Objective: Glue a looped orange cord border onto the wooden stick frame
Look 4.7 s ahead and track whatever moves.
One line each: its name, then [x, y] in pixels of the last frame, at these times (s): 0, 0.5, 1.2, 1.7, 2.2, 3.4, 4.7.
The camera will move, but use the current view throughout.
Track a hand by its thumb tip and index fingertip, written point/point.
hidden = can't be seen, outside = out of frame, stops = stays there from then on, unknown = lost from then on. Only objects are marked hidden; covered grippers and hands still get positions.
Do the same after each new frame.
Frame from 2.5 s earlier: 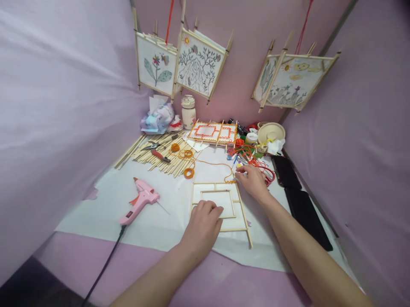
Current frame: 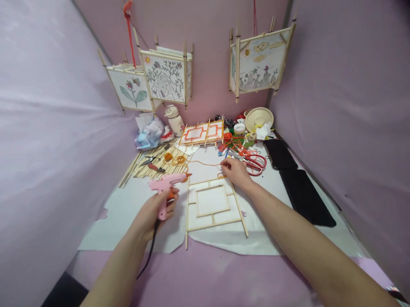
pink hot glue gun: [165, 186] [195, 179] [198, 178] [198, 178] [198, 178] [198, 178] [194, 179]
left hand: [172, 188]/[177, 191] [202, 180]/[202, 193] [203, 180]/[203, 195] [204, 180]/[202, 195] [204, 180]/[202, 195] [203, 180]/[199, 196] [199, 181]/[197, 198]

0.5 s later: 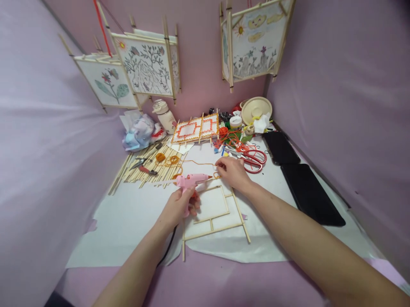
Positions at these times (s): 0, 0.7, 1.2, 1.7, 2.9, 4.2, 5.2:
pink hot glue gun: [189, 183] [193, 182] [192, 182] [192, 182] [192, 182] [188, 182] [142, 206]
left hand: [196, 185]/[198, 198] [198, 184]/[199, 200] [199, 184]/[198, 200] [199, 184]/[198, 200] [198, 184]/[195, 201] [193, 185]/[192, 203] [150, 209]/[140, 217]

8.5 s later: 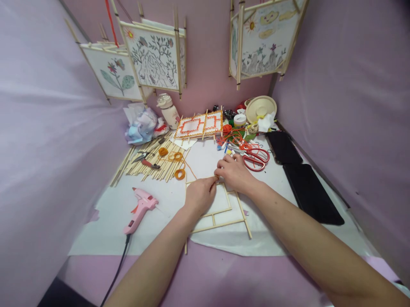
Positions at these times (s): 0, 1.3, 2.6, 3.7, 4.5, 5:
left hand: [214, 183]/[218, 180] [214, 184]/[219, 181] [211, 177]/[213, 179] [212, 171]/[214, 172] stops

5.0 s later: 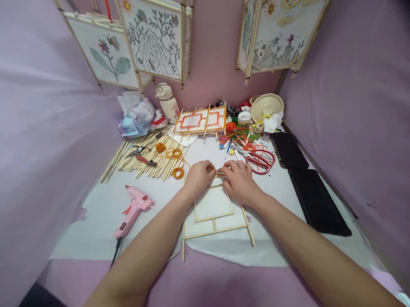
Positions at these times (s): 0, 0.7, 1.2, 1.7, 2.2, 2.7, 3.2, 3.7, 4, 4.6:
left hand: [213, 171]/[215, 172] [213, 179]/[216, 179] [214, 180]/[217, 182] [214, 181]/[218, 182] [213, 182]/[216, 184] [212, 181]/[214, 182] [212, 174]/[215, 177] stops
right hand: [227, 179]/[218, 173] [225, 180]/[215, 175] [224, 180]/[216, 177] [224, 180]/[216, 178] [224, 180]/[217, 178] [225, 179]/[216, 177] [224, 181]/[217, 183] [226, 178]/[219, 180] [225, 180]/[217, 183] [223, 181]/[217, 184]

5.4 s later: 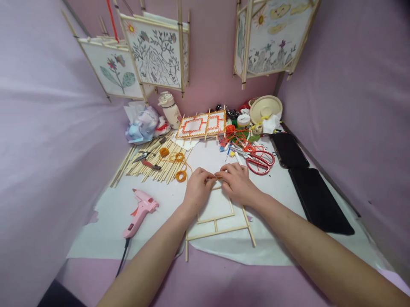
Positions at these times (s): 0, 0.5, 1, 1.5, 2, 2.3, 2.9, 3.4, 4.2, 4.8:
orange cord: [190, 168] [191, 168] [191, 169] [191, 169] [192, 169] [191, 169] [191, 168] [191, 169] [209, 172] [212, 173]
left hand: [213, 179]/[216, 179] [211, 182]/[213, 180] [209, 181]/[211, 181] [213, 181]/[216, 182] [214, 182]/[217, 184] [213, 182]/[216, 184] [213, 181]/[215, 183] [206, 179]/[208, 169] [205, 180]/[209, 163] [211, 179]/[213, 179]
right hand: [225, 181]/[215, 177] [221, 178]/[213, 178] [222, 179]/[215, 180] [222, 180]/[213, 179] [221, 180]/[215, 180] [222, 179]/[214, 177] [223, 179]/[214, 175] [218, 177]/[213, 174] [216, 171]/[216, 173] [219, 171]/[219, 173]

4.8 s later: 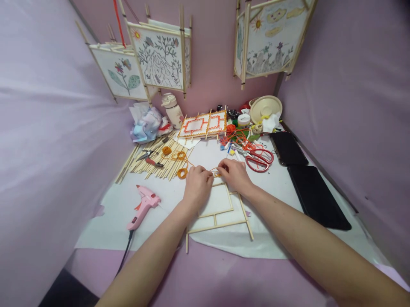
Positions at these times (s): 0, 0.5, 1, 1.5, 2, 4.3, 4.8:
orange cord: [212, 170] [213, 170] [214, 170] [214, 170] [210, 171] [198, 174] [198, 174]
left hand: [211, 176]/[213, 176] [212, 176]/[214, 179] [211, 176]/[213, 177] [211, 174]/[212, 180] [202, 170]/[204, 172] unknown

